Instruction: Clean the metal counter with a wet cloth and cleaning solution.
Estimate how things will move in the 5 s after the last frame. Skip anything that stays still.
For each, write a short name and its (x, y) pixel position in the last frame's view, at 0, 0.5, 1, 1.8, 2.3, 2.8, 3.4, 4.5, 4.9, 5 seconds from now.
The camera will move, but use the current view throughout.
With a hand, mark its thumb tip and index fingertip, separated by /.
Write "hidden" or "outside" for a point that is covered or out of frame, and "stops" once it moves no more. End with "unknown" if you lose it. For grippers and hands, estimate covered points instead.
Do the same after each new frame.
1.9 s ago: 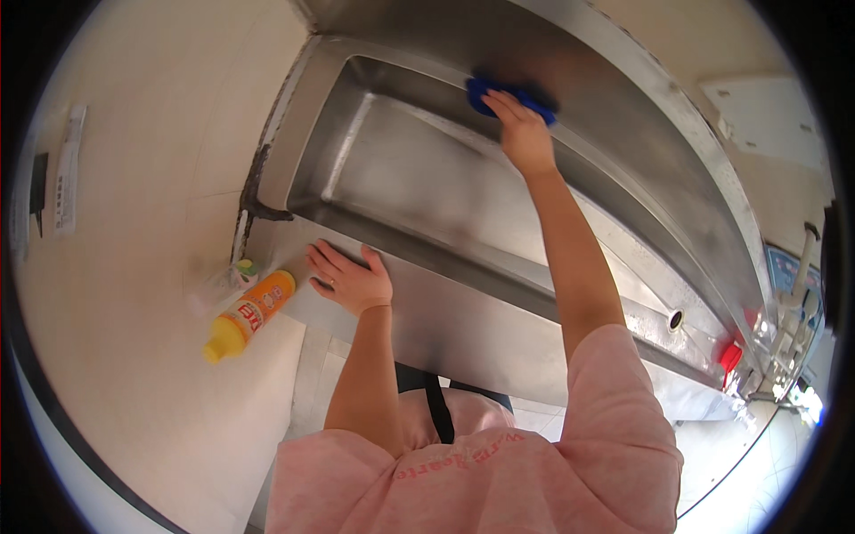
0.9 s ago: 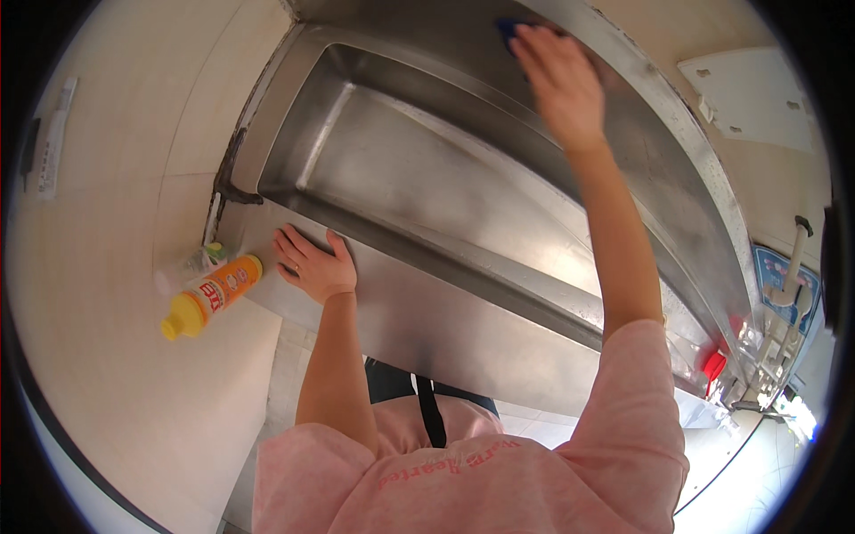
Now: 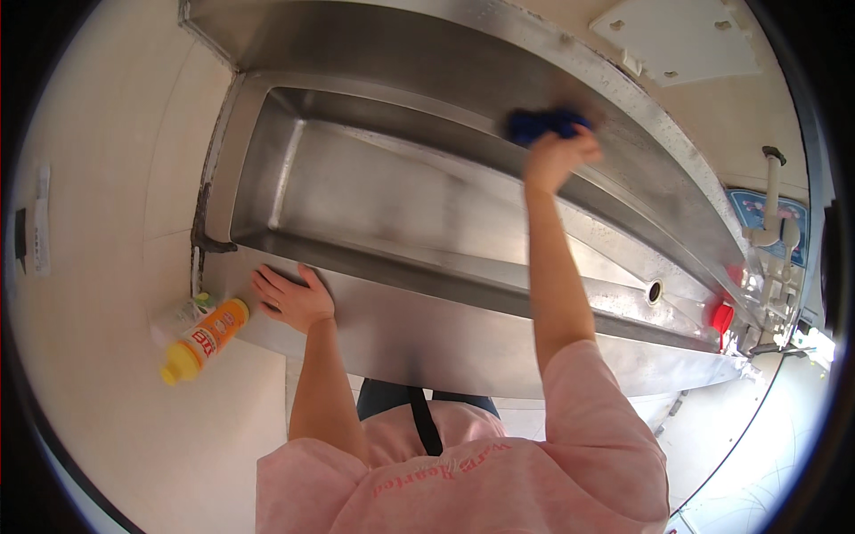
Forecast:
blue cleaning cloth: (545, 125) (611, 165) (466, 108) (385, 51) (466, 80) (332, 82) (516, 137) (505, 156) (356, 122) (366, 139)
right hand: (554, 139)/(575, 127) (608, 172)/(618, 177) (478, 109)/(517, 104) (389, 69)/(374, 47) (477, 100)/(453, 75) (353, 94)/(337, 82) (527, 154)/(505, 124) (498, 175)/(488, 165) (363, 142)/(339, 133) (377, 157)/(352, 145)

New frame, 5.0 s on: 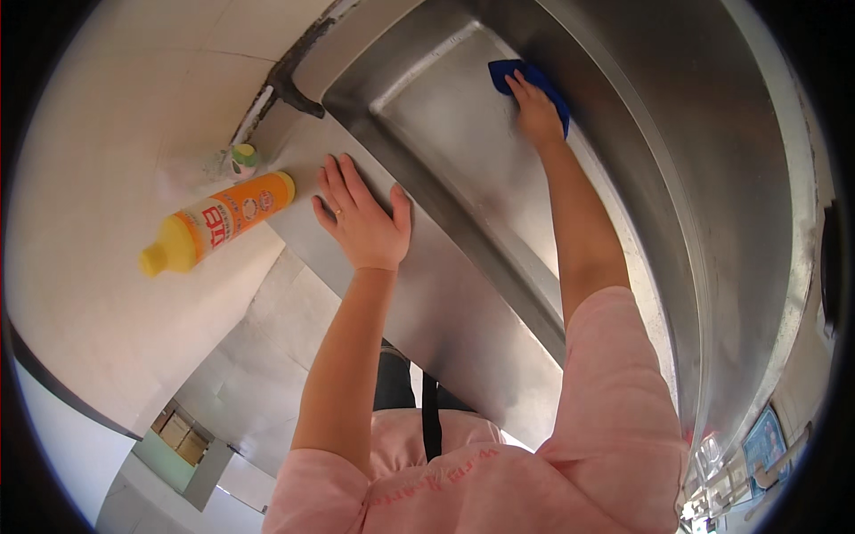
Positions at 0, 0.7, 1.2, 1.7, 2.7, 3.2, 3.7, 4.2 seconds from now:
blue cleaning cloth: (530, 89) (573, 190) (405, 130) (576, 359) (569, 359) (480, 252) (585, 384) (541, 323)
right hand: (528, 114)/(512, 85) (565, 201)/(556, 173) (410, 141)/(390, 121) (568, 346)/(559, 327) (567, 341)/(556, 339) (495, 247)/(476, 243) (582, 366)/(575, 359) (500, 273)/(506, 260)

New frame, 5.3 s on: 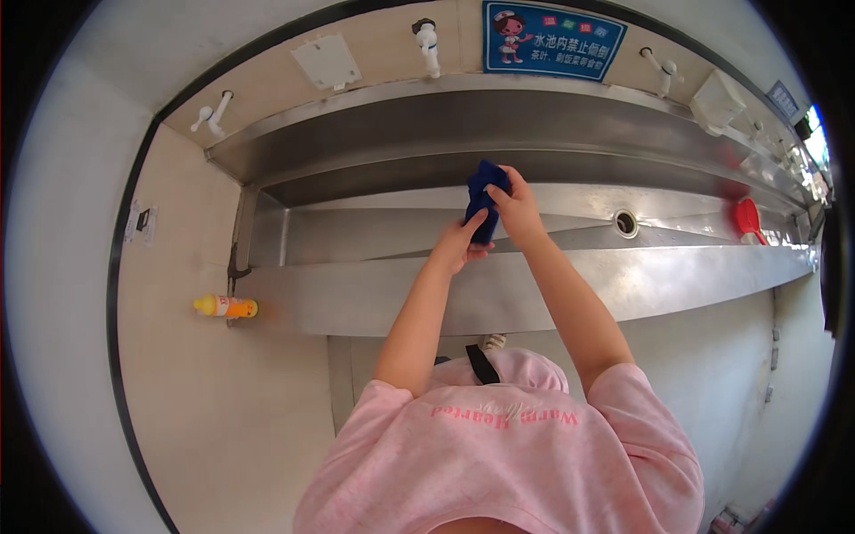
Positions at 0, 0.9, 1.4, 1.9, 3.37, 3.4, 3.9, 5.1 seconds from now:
blue cleaning cloth: (485, 198) (447, 207) (428, 185) (441, 174) (436, 162) (437, 160) (440, 181) (428, 226)
left hand: (482, 214)/(485, 219) (453, 201)/(462, 199) (444, 192)/(451, 194) (450, 173)/(462, 183) (448, 157)/(451, 167) (451, 159)/(450, 168) (443, 163)/(428, 158) (402, 223)/(406, 223)
right hand: (487, 187)/(485, 171) (446, 184)/(437, 182) (429, 171)/(413, 164) (428, 154)/(409, 152) (406, 132)/(389, 133) (405, 130)/(389, 130) (407, 120)/(398, 122) (453, 208)/(446, 209)

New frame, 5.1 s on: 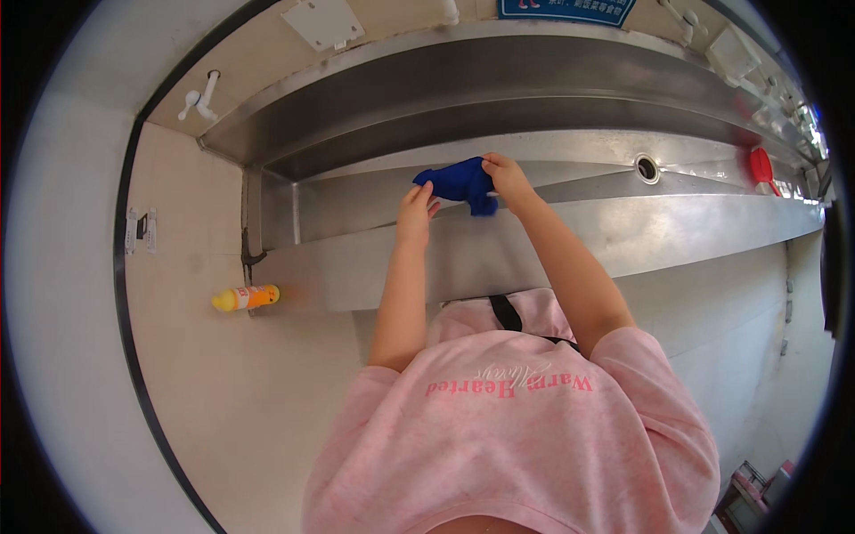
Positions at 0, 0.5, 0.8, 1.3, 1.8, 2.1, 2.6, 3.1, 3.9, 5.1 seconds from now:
blue cleaning cloth: (458, 183) (468, 185) (462, 209) (499, 200) (487, 257) (489, 257) (586, 233) (431, 268) (458, 273) (595, 248)
left hand: (431, 181)/(434, 181) (422, 186)/(426, 177) (434, 182)/(443, 176) (477, 203)/(474, 192) (428, 268)/(429, 242) (407, 281)/(388, 259) (359, 267)/(336, 258) (356, 270)/(339, 259) (347, 267)/(331, 258) (528, 253)/(492, 220)
right hand: (483, 161)/(475, 163) (501, 159)/(496, 162) (492, 201)/(486, 194) (503, 183)/(494, 175) (502, 294)/(489, 282) (486, 277)/(474, 252) (564, 221)/(587, 211) (424, 291)/(415, 263) (439, 297)/(440, 266) (585, 268)/(586, 237)

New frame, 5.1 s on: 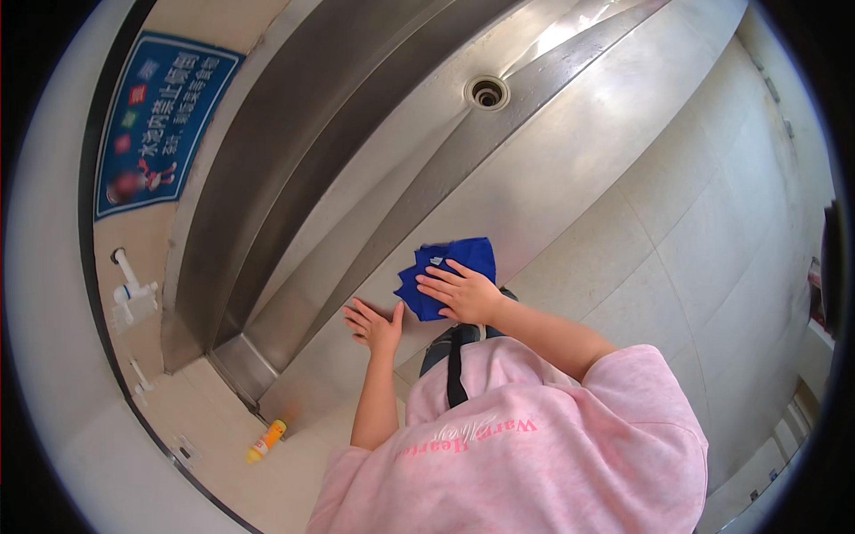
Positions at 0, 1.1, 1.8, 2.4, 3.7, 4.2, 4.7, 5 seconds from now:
blue cleaning cloth: (448, 275) (483, 236) (343, 359) (287, 388) (131, 377) (138, 354) (142, 347) (135, 352)
left hand: (402, 305)/(352, 301) (403, 299)/(364, 291) (446, 497)/(454, 501) (399, 455)/(405, 452) unknown
right hand: (449, 303)/(426, 276) (469, 252)/(471, 219) (350, 384)/(328, 360) (294, 403)/(277, 393) (132, 381)/(123, 371) (126, 354)/(127, 349) (136, 347)/(133, 341) (137, 347)/(132, 350)

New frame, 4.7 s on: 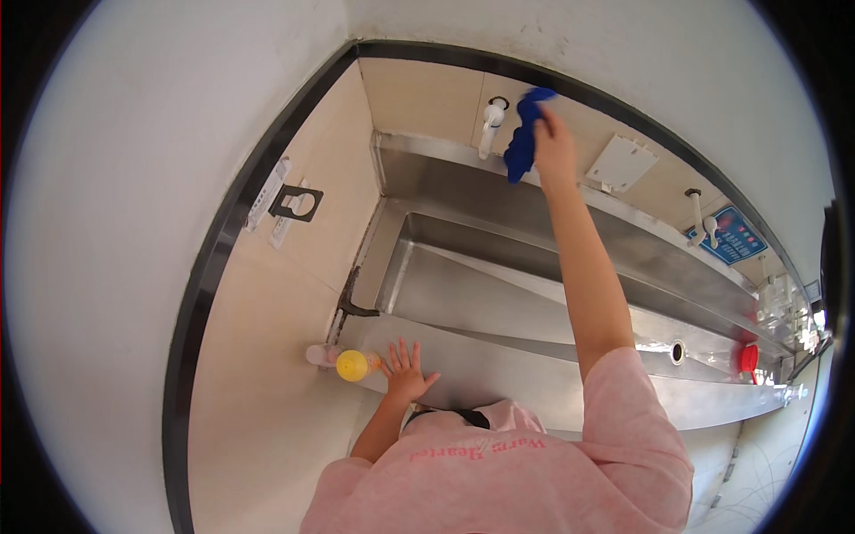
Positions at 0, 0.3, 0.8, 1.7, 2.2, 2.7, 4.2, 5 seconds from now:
blue cleaning cloth: (526, 133) (492, 105) (497, 123) (511, 164) (475, 134) (496, 162) (496, 147) (494, 142)
right hand: (534, 125)/(528, 115) (513, 118)/(499, 102) (510, 122)/(495, 102) (523, 155)/(515, 142) (501, 96)/(486, 109) (505, 139)/(495, 140) (504, 129)/(508, 120) (498, 114)/(500, 101)

